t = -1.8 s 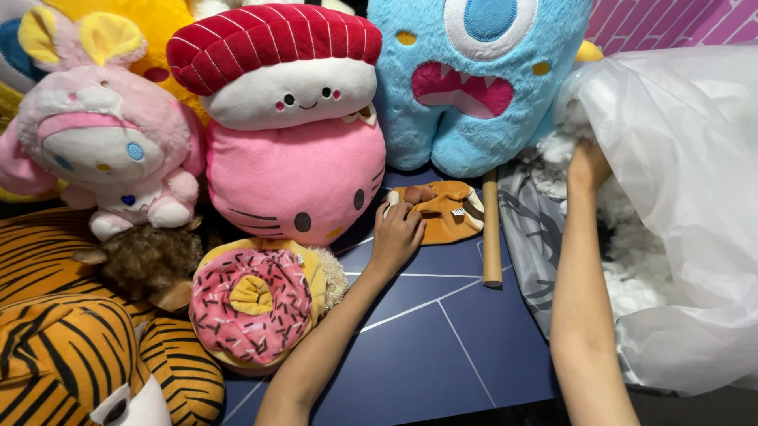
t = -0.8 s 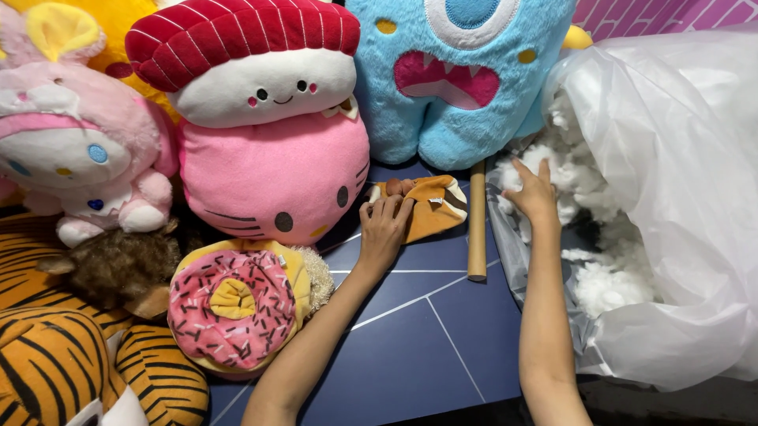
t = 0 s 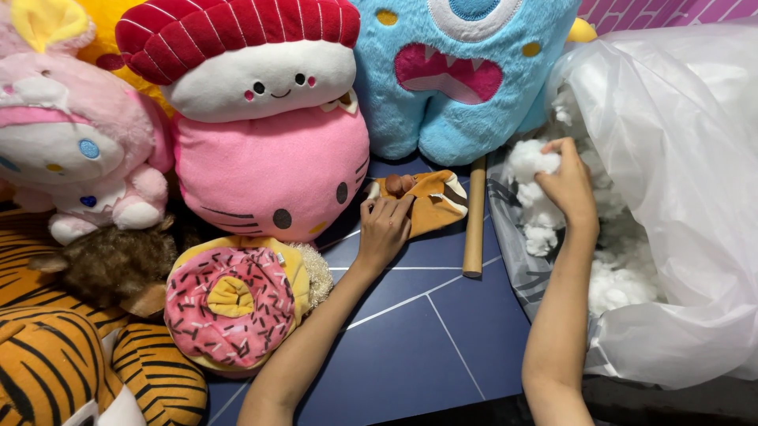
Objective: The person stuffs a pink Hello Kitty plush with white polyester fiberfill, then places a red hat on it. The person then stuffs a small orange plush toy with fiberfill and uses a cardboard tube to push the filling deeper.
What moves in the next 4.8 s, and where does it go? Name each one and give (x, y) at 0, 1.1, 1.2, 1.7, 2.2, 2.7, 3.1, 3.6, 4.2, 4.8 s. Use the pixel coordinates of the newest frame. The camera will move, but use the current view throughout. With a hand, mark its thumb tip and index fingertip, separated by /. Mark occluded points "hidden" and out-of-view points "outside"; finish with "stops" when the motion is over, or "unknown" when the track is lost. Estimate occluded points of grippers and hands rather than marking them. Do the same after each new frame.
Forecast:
small orange plush toy: (422, 202) (410, 195) (404, 191) (408, 182) (408, 184) (404, 185) (404, 187) (398, 183) (399, 187) (391, 190)
clump of white fiberfill: (537, 189) (467, 207) (447, 213) (426, 219) (422, 219) (433, 239) (425, 244) (435, 245) stops
left hand: (402, 211)/(411, 198) (408, 210)/(412, 202) (406, 217)/(410, 206) (393, 206)/(404, 193) (413, 210)/(406, 199) (385, 212)/(388, 190) (400, 217)/(403, 184) (387, 199)/(382, 172) (402, 221)/(413, 181) (378, 207)/(378, 171)
right hand: (534, 179)/(541, 153) (461, 200)/(463, 188) (434, 205)/(427, 190) (411, 195)/(407, 195) (408, 200)/(413, 183) (398, 204)/(400, 192) (409, 195)/(417, 193) (408, 219)/(397, 183) (420, 194)/(415, 187) (399, 204)/(402, 192)

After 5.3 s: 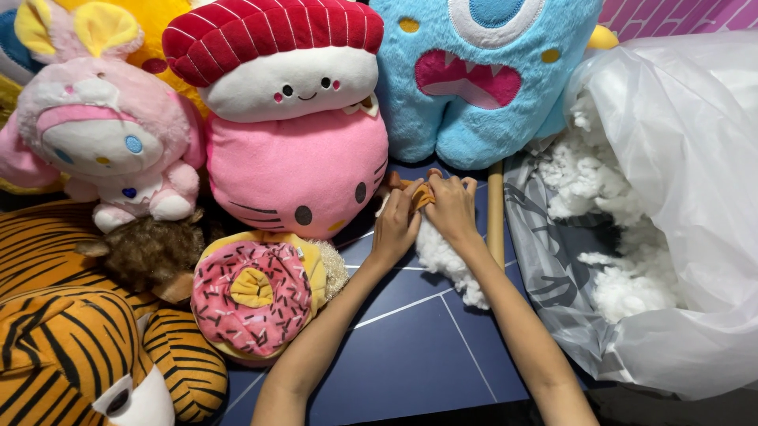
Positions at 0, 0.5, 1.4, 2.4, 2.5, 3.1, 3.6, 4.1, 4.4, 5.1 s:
clump of white fiberfill: (445, 254) (448, 252) (453, 259) (441, 261) (441, 261) (461, 251) (458, 256) stops
left hand: (416, 213)/(422, 180) (409, 208)/(407, 190) (401, 215)/(406, 195) (407, 215)/(409, 193) (409, 216)/(413, 196) (423, 229)/(440, 189) (414, 212)/(422, 185) (415, 207)/(418, 208) (414, 210)/(415, 203) (417, 208)/(418, 200)
right hand: (430, 193)/(432, 195) (425, 204)/(432, 195) (429, 215)/(429, 208) (431, 206)/(424, 191) (435, 205)/(429, 190) (443, 199)/(435, 181) (418, 211)/(423, 191) (425, 207)/(432, 184) (456, 216)/(453, 202) (439, 199)/(447, 200)

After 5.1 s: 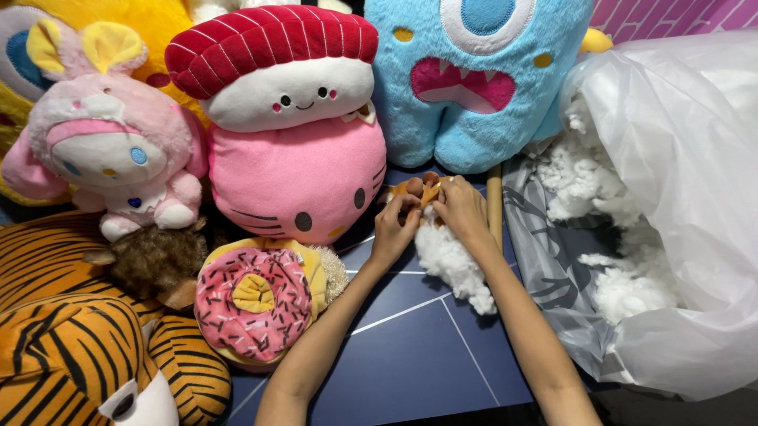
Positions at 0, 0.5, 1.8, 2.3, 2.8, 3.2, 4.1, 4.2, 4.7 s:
clump of white fiberfill: (451, 260) (451, 260) (451, 260) (454, 268) (441, 226) (432, 228) (437, 241) stops
left hand: (417, 212)/(417, 204) (422, 217)/(430, 210) (414, 221)/(419, 214) (427, 216)/(422, 218) (426, 213)/(428, 209) (422, 214)/(424, 206) (417, 217)/(421, 205) (419, 219)/(423, 203) (429, 218)/(428, 207)
right hand: (439, 202)/(447, 204) (448, 198)/(437, 189) (456, 231)/(453, 216) (452, 257)/(438, 241) (447, 208)/(433, 188) (436, 211)/(436, 207) (425, 211)/(433, 204) (419, 208)/(432, 186) (438, 204)/(437, 193)

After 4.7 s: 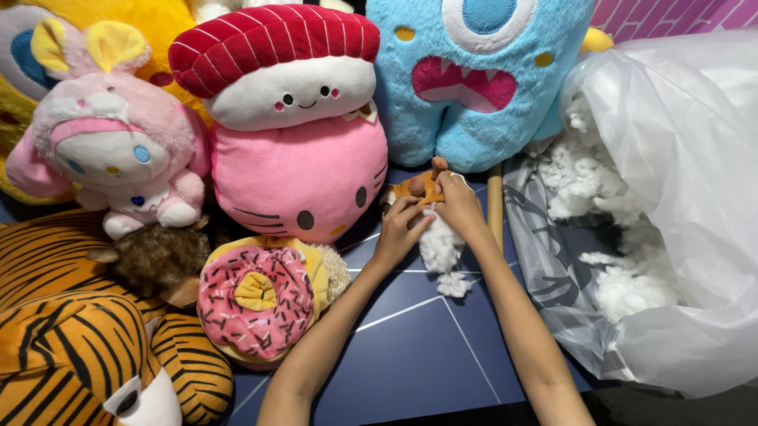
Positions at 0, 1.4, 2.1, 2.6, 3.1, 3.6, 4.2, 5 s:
small orange plush toy: (426, 188) (435, 188) (429, 185) (425, 187) (430, 186) (426, 186) (444, 186) (437, 187)
clump of white fiberfill: (441, 244) (436, 237) (434, 214) (437, 213) (437, 226) (431, 222) (447, 220) (438, 219)
brown cardboard tube: (495, 219) (495, 219) (495, 219) (495, 219) (495, 219) (495, 219) (508, 220) (445, 240)
left hand: (432, 216)/(430, 206) (421, 209)/(428, 200) (419, 212)/(422, 203) (418, 215)/(425, 212) (413, 212)/(412, 212) (424, 211)/(419, 201) (420, 212)/(420, 206) (412, 214)/(415, 191)
right hand: (439, 202)/(439, 191) (430, 236)/(437, 209) (436, 208)/(434, 181) (433, 195)/(443, 185) (434, 212)/(430, 204) (438, 192)/(441, 191) (494, 241)/(507, 218) (471, 276)/(465, 250)

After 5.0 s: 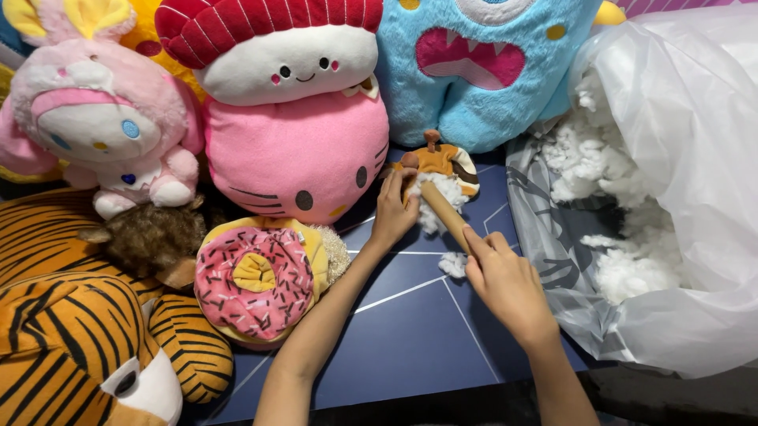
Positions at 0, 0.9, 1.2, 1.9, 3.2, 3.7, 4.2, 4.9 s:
clump of white fiberfill: (439, 201) (443, 182) (449, 199) (427, 204) (423, 213) (419, 216) (423, 212) (430, 206)
left hand: (412, 195)/(415, 172) (410, 190)/(402, 167) (422, 187)/(413, 178) (414, 194)/(413, 182) (403, 205)/(421, 184) (410, 199)/(417, 186) stops
right hand: (472, 259)/(466, 233) (441, 227)/(439, 200) (483, 254)/(476, 225) (482, 267)/(475, 240) (488, 272)/(481, 237) (475, 266)/(468, 237) (473, 255)/(470, 224) (480, 268)/(475, 235)

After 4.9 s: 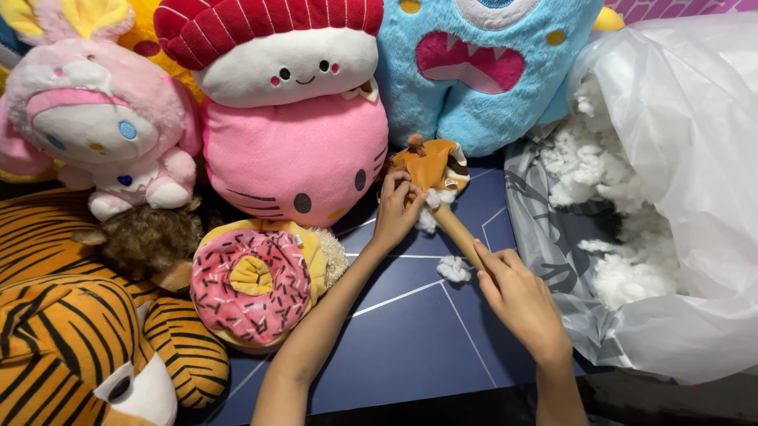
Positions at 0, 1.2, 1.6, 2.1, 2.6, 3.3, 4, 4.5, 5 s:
brown cardboard tube: (461, 237) (458, 232) (456, 228) (459, 229) (471, 234) (456, 226) (483, 213) (490, 227) (490, 227)
left hand: (424, 195)/(418, 195) (420, 190)/(410, 194) (414, 198)/(410, 196) (417, 200)/(414, 194) (420, 194)/(412, 191) (421, 189)/(418, 191) (424, 187)/(418, 189) (414, 183)/(411, 187) (429, 192)/(426, 193)
right hand: (482, 274)/(476, 240) (481, 284)/(479, 244) (483, 275)/(476, 240) (484, 269)/(480, 237) (501, 275)/(495, 244) (473, 262)/(468, 235) (487, 255)/(486, 221) (435, 201)/(430, 190) (440, 193)/(438, 183)

